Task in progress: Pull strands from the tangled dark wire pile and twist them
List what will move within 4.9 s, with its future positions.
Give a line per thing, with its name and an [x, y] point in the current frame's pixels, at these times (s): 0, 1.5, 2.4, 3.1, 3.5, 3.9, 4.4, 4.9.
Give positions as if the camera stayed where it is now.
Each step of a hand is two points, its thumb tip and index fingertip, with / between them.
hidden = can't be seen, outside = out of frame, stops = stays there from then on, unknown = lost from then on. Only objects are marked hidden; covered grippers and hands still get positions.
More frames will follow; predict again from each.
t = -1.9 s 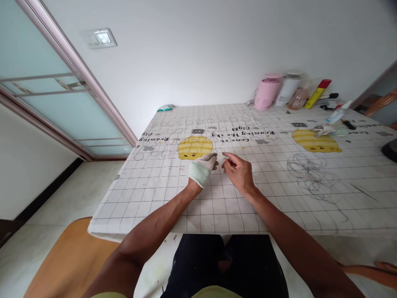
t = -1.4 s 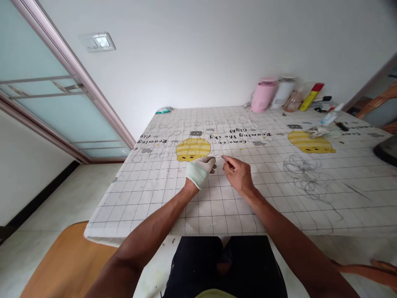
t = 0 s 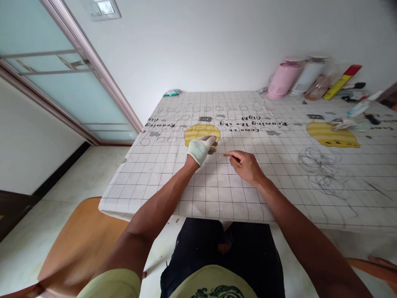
thin dark wire strand: [221, 151] [235, 147] [271, 155] [270, 154] [283, 150] [278, 143] [242, 140] [239, 145]
left hand: [214, 137]/[217, 140] [229, 157]/[226, 164] [228, 155]/[223, 164] [228, 157]/[224, 165] [228, 156]/[224, 162] [235, 155]/[233, 157] [233, 147]/[237, 144] [237, 148]/[236, 155]
right hand: [230, 157]/[223, 156] [244, 140]/[242, 140] [342, 155]/[344, 155] [339, 153]/[336, 151] [382, 145]/[373, 139] [339, 127]/[334, 126] [247, 137]/[246, 139] [241, 141]/[242, 142]

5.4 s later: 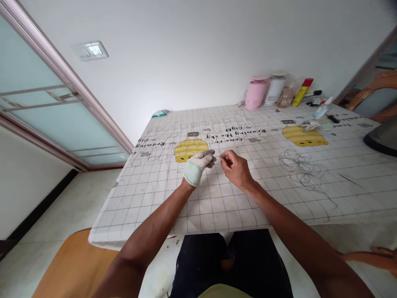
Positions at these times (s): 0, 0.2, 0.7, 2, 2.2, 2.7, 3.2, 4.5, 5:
thin dark wire strand: [218, 155] [216, 156] [215, 159] [217, 160] [218, 159] [223, 158] [220, 159] [218, 164] [221, 160]
left hand: [212, 155]/[214, 152] [208, 153]/[212, 152] [207, 152]/[209, 151] [214, 157]/[216, 155] [213, 154]/[216, 154] [218, 163]/[222, 159] [216, 162]/[221, 160] [217, 160]/[220, 164] [218, 163]/[221, 166]
right hand: [221, 159]/[221, 160] [220, 162]/[218, 162] [219, 164]/[220, 166] [218, 164]/[218, 166] [220, 163]/[220, 163] [227, 157]/[225, 160] [220, 161]/[220, 159] [222, 168]/[220, 176] [224, 154]/[224, 155]

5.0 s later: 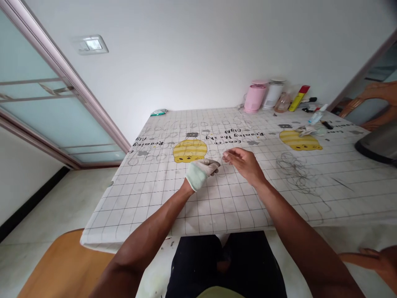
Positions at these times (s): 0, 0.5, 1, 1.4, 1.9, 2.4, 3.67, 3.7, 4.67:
thin dark wire strand: [222, 161] [222, 166] [226, 166] [225, 164] [225, 165] [218, 163] [233, 157] [233, 157] [238, 163]
right hand: [225, 155]/[225, 156] [223, 164]/[224, 163] [233, 152]/[228, 160] [232, 150]/[228, 154] [233, 151]/[228, 158] [221, 163]/[221, 168] [253, 150]/[252, 152] [253, 150]/[252, 152] [249, 148]/[248, 151]

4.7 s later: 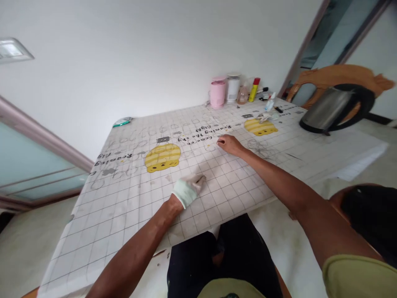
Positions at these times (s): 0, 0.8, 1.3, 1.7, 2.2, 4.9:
thin dark wire strand: [212, 160] [237, 165] [241, 162] [239, 153] [207, 153] [194, 165]

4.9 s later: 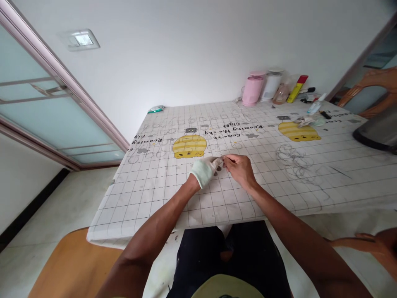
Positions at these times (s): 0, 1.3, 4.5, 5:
thin dark wire strand: [222, 158] [221, 159] [227, 167] [231, 150]
left hand: [220, 159]/[223, 166] [218, 160]/[220, 161] [218, 170]/[222, 173] [216, 158]/[217, 166]
right hand: [223, 157]/[222, 165] [225, 162]/[222, 169] [235, 166]/[229, 170] [243, 141]/[243, 151]

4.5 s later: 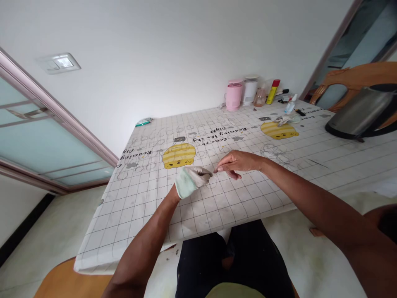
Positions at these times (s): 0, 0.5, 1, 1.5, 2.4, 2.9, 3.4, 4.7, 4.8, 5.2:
thin dark wire strand: [214, 172] [217, 155] [202, 162] [201, 159] [224, 157] [225, 153] [249, 161] [251, 158] [249, 158] [253, 154]
left hand: [206, 175]/[211, 178] [203, 164]/[205, 172] [198, 161]/[201, 161] [190, 158]/[193, 155] [204, 169]/[207, 169] [203, 169]/[206, 170] [204, 168]/[205, 171] [205, 168]/[205, 167] stops
right hand: [220, 170]/[217, 175] [225, 146]/[228, 155] [201, 160]/[204, 168] [209, 162]/[207, 165] [242, 144]/[240, 147] [249, 140]/[249, 141] [304, 152]/[308, 157] [314, 149]/[308, 148] [311, 151]/[305, 150] [322, 142]/[316, 141]

